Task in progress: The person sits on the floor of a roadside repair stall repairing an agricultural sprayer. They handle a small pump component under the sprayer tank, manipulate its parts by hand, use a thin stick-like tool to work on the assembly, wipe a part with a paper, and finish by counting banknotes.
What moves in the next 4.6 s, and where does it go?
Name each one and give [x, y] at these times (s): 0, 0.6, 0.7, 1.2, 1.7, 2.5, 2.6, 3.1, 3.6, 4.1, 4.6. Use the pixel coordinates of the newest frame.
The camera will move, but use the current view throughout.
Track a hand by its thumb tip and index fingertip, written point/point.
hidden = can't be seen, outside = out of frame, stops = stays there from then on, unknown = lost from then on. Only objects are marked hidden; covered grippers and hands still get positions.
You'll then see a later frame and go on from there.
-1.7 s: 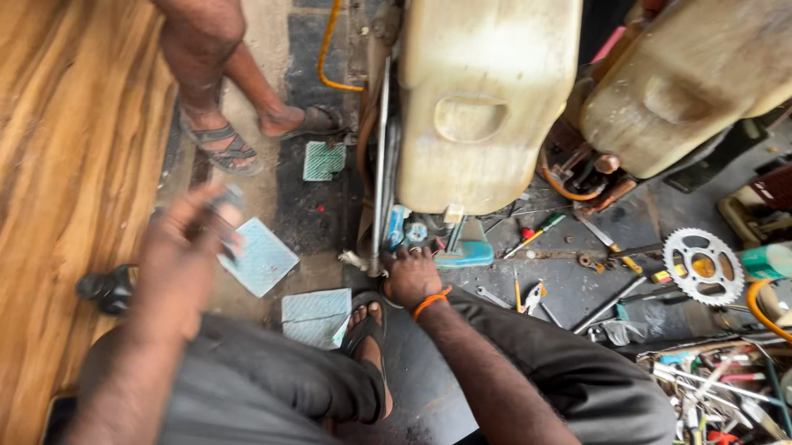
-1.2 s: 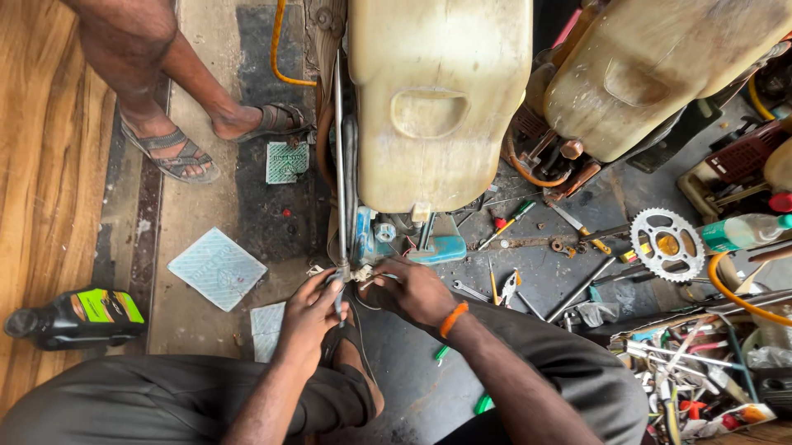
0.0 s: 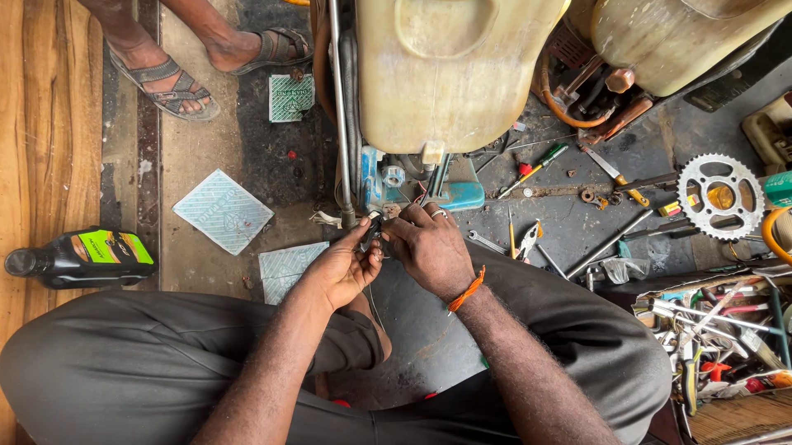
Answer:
small black pump component: [370, 235] [371, 235] [370, 234] [372, 241] [374, 243] [391, 230] [394, 232] [406, 242] [394, 218] stops
left hand: [366, 222]/[374, 230] [362, 225]/[369, 231] [362, 225]/[367, 229] [373, 231]/[376, 233] [383, 225]/[386, 235] [393, 229]/[396, 237] [397, 233]/[400, 239] [412, 251]/[411, 231] [394, 224]/[388, 205] stops
right hand: [388, 240]/[389, 226] [384, 239]/[387, 227] [384, 239]/[387, 227] [385, 241]/[388, 213] [394, 241]/[392, 230] [406, 230]/[400, 219] [408, 233]/[403, 224] [412, 256]/[412, 234] [398, 228]/[405, 212] stops

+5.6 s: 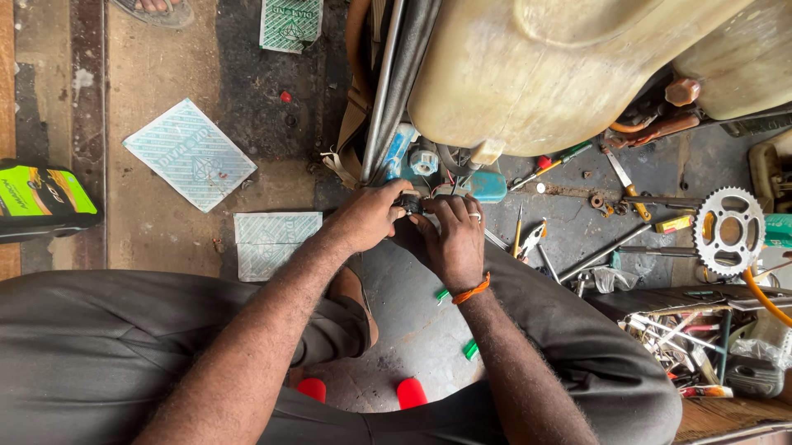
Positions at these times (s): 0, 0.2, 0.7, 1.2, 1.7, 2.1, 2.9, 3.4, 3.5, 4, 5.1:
small black pump component: [411, 201] [419, 203] [477, 198] [470, 214] [477, 224] [479, 222] [463, 199] [429, 184] [429, 185] [469, 197] [469, 201]
long yellow screwdriver with green handle: [517, 239] [517, 239] [517, 239] [517, 239] [517, 239] [517, 239] [492, 246] [480, 249] [480, 251] hidden [517, 311]
left hand: [403, 212]/[410, 192] [417, 210]/[421, 195] [472, 209]/[472, 186] [463, 229]/[465, 200] [473, 238]/[470, 211] [469, 240]/[468, 209] [457, 210]/[459, 191] [425, 192]/[424, 167] [428, 194]/[427, 169] [466, 205]/[464, 182] [468, 212]/[464, 189]
right hand: [413, 218]/[426, 203] [425, 218]/[432, 203] [485, 213]/[490, 192] [481, 221]/[470, 225] [489, 239]/[479, 242] [488, 230]/[475, 236] [666, 437]/[659, 407] [489, 303]/[490, 296] [485, 306]/[486, 298] outside [548, 379]/[551, 353]

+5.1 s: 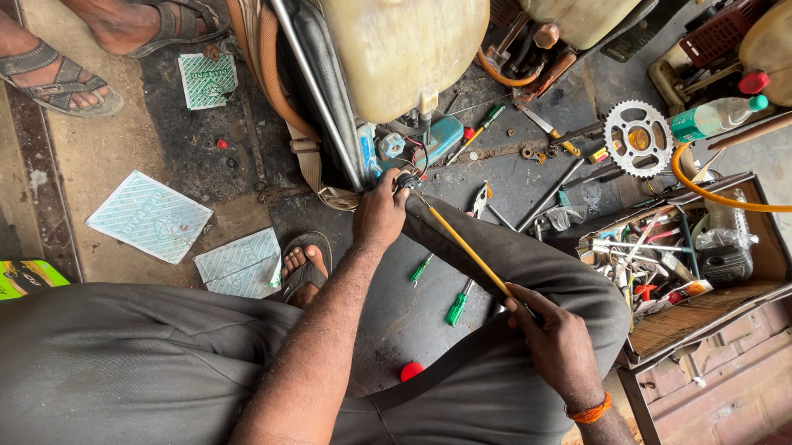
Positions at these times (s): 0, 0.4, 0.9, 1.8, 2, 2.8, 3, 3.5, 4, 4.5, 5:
small black pump component: [405, 182] [404, 182] [406, 183] [407, 183] [407, 183] [408, 182] [406, 183] [411, 184] [407, 188] [417, 193] [419, 187]
long yellow screwdriver with green handle: [483, 267] [483, 266] [480, 269] [482, 276] [482, 264] [487, 272] [483, 275] [489, 272] [439, 190] [449, 182] [454, 183]
left hand: [406, 191]/[397, 173] [406, 192]/[397, 172] [406, 191]/[397, 172] [408, 192]/[399, 173] [407, 193]/[398, 174] [406, 192]/[398, 174] [405, 193]/[398, 174] [407, 195]/[403, 168] [408, 194]/[402, 170] [418, 203]/[406, 190] [415, 198]/[407, 177]
right hand: [510, 307]/[508, 285] [508, 303]/[509, 283] [512, 299]/[499, 291] [516, 307]/[500, 296] [511, 312]/[513, 284] [523, 291]/[501, 298] [503, 304]/[499, 303] [506, 302]/[500, 299] [421, 190]/[414, 196] [426, 197]/[425, 187] [425, 199]/[423, 181]

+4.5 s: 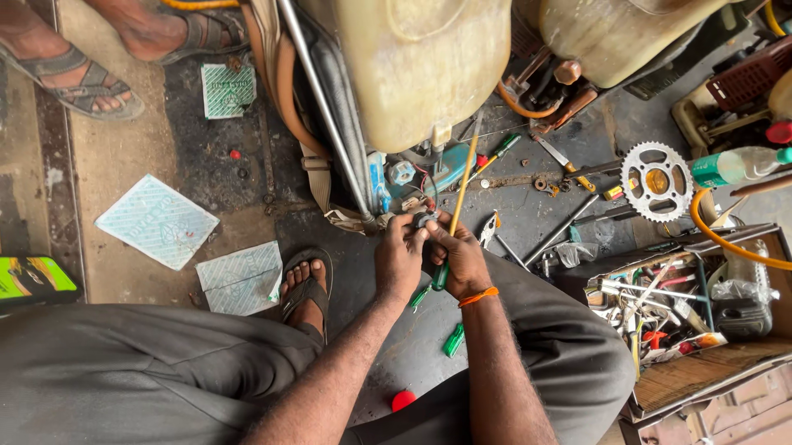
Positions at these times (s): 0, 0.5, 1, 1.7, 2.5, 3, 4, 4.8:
small black pump component: [424, 220] [426, 214] [427, 219] [426, 213] [417, 210] stops
long yellow screwdriver with green handle: [458, 210] [458, 207] [460, 210] [462, 207] [474, 222] [496, 304] [497, 296] [503, 293]
left hand: [424, 230]/[413, 216] [421, 226]/[415, 204] [423, 231]/[413, 217] [421, 223]/[409, 201] [416, 219]/[410, 202] stops
right hand: [433, 224]/[432, 214] [432, 227]/[432, 208] [433, 231]/[435, 211] [434, 226]/[436, 212] [463, 243]/[461, 232] [519, 353]/[525, 323] [527, 340]/[526, 317] [530, 336]/[533, 316]

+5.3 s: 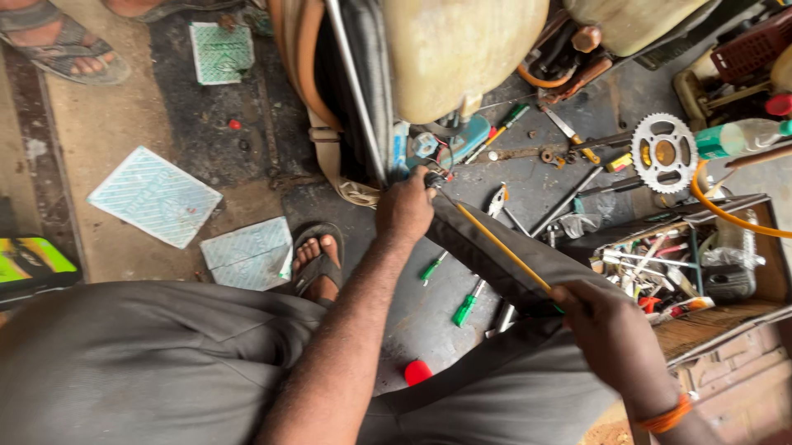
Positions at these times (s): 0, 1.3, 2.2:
long yellow screwdriver with green handle: [520, 263] [514, 279] [505, 279]
right hand: [560, 295]/[560, 293] [539, 303]/[519, 315] [522, 312]/[516, 312]

